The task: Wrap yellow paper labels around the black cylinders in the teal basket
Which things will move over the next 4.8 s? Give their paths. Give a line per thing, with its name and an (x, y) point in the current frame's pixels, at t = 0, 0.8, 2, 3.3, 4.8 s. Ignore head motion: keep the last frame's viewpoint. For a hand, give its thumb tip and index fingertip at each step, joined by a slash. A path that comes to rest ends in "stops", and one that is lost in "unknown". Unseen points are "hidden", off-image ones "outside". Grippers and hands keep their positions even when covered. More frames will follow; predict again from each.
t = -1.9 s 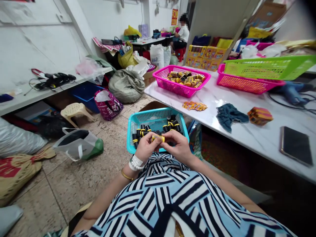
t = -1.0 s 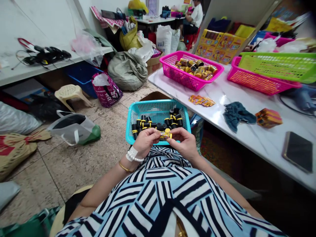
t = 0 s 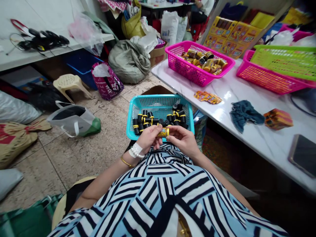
black cylinder with yellow cap: (164, 132) (169, 130) (161, 137) (161, 139) (225, 112)
yellow printed label sleeve: (163, 132) (166, 130) (159, 132) (156, 130) (159, 128)
left hand: (163, 125)/(164, 132) (160, 125)/(159, 127) (160, 126)/(157, 133) (157, 124)/(153, 130) (157, 125)/(154, 128)
right hand: (168, 138)/(167, 129) (172, 130)/(170, 128) (163, 138)/(162, 132) (165, 142)/(161, 133) (226, 113)/(228, 109)

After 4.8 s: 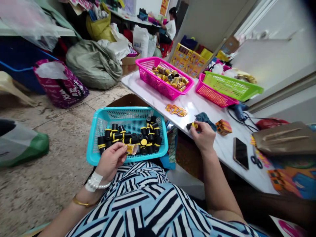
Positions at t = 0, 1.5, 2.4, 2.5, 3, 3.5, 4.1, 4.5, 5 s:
black cylinder with yellow cap: (192, 126) (141, 148) (138, 148) (138, 149) (137, 150) (136, 150) (135, 149) (135, 150) (138, 148)
left hand: (129, 146)/(125, 150) (129, 145)/(128, 148) (128, 145)/(127, 148) (128, 145)/(127, 149) (127, 144)/(128, 149) (133, 150)/(134, 151) (135, 147)/(136, 146) (136, 150)/(136, 147) (136, 145)/(136, 145)
right hand: (192, 127)/(193, 123) (141, 151)/(144, 145) (138, 151)/(143, 146) (137, 152)/(143, 147) (136, 156)/(140, 147) (135, 156)/(137, 147) (137, 153)/(136, 146) (138, 155)/(138, 149) (141, 154)/(141, 147)

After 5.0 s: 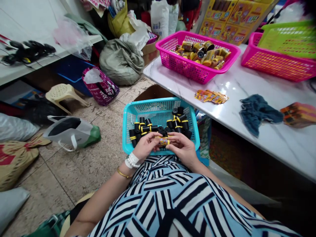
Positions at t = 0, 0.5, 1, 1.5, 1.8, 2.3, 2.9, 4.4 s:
left hand: (162, 138)/(162, 137) (165, 141)/(168, 141) (166, 142)/(165, 138) (168, 145)/(167, 143) (169, 140)/(169, 140) (165, 141)/(165, 141) (167, 149)/(171, 143) (165, 145)/(166, 142)

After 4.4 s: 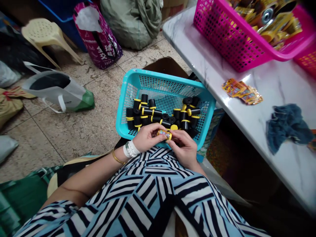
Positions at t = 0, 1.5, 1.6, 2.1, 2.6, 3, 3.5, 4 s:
black cylinder with yellow cap: (166, 135) (167, 138) (170, 139) (171, 138) (173, 140) (173, 140) (169, 137) (169, 137)
yellow printed label sleeve: (164, 134) (166, 138) (168, 138) (170, 137) (172, 139) (172, 139) (168, 135) (168, 134)
left hand: (167, 137)/(168, 133) (171, 130)/(165, 140) (171, 127)/(166, 137) (172, 128)/(166, 138) (174, 130)/(172, 140) (174, 132)/(172, 141) (175, 131)/(169, 143) (171, 134)/(167, 140)
right hand: (169, 142)/(170, 133) (170, 142)/(169, 134) (171, 141)/(169, 132) (174, 141)/(174, 134) (177, 141)/(177, 137) (177, 141)/(177, 138) (173, 139)/(174, 138) (173, 142)/(176, 133)

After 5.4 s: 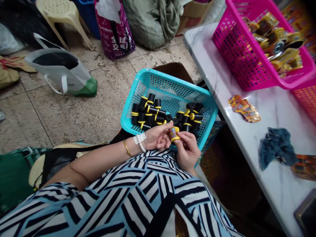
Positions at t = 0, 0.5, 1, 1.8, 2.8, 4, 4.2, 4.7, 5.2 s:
black cylinder with yellow cap: (174, 135) (174, 135) (173, 134) (176, 139) outside hidden hidden hidden hidden
yellow printed label sleeve: (173, 133) (173, 132) (174, 132) (176, 136) outside hidden hidden hidden hidden
yellow printed label sleeve: hidden hidden hidden hidden hidden (171, 122) (169, 124) (171, 129) (169, 126)
left hand: (176, 124)/(175, 140) (180, 130)/(176, 139) (183, 133)/(174, 142) (180, 136)/(179, 139) (170, 130)/(171, 130) (170, 121)/(166, 123) (172, 124)/(168, 125) (172, 125)/(168, 129) (164, 116)/(161, 124)
right hand: (177, 140)/(178, 135) (176, 140)/(177, 136) (173, 141)/(178, 133) (175, 143)/(180, 137) outside (175, 130)/(173, 129) (171, 131)/(171, 128) (174, 122)/(173, 130) (176, 123)/(175, 134)

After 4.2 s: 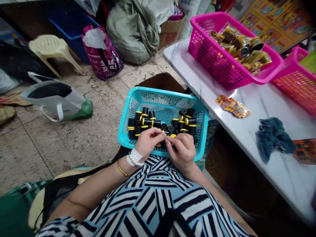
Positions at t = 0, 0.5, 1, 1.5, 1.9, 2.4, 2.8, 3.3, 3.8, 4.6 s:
yellow printed label sleeve: (165, 136) (168, 140) (166, 138) (164, 138) (151, 133) (150, 132) (160, 130) (163, 128) (162, 129) (162, 135)
black cylinder with yellow cap: hidden hidden hidden hidden hidden hidden (173, 130) (173, 131) (171, 134) (169, 135)
left hand: (168, 135)/(164, 136) (168, 136)/(165, 140) (158, 129)/(157, 137) (162, 137)/(163, 137) (152, 132)/(151, 133) (151, 131)/(149, 132) (159, 128)/(159, 128) (161, 126)/(161, 128) (161, 126)/(161, 127) (165, 133)/(166, 133)
right hand: (169, 142)/(168, 139) (169, 133)/(169, 140) (172, 133)/(173, 144) (170, 137)/(170, 145) (167, 135)/(165, 137) (165, 132)/(162, 130) (176, 133)/(175, 124) (173, 137)/(176, 128) (170, 139)/(173, 130) (172, 142)/(173, 132)

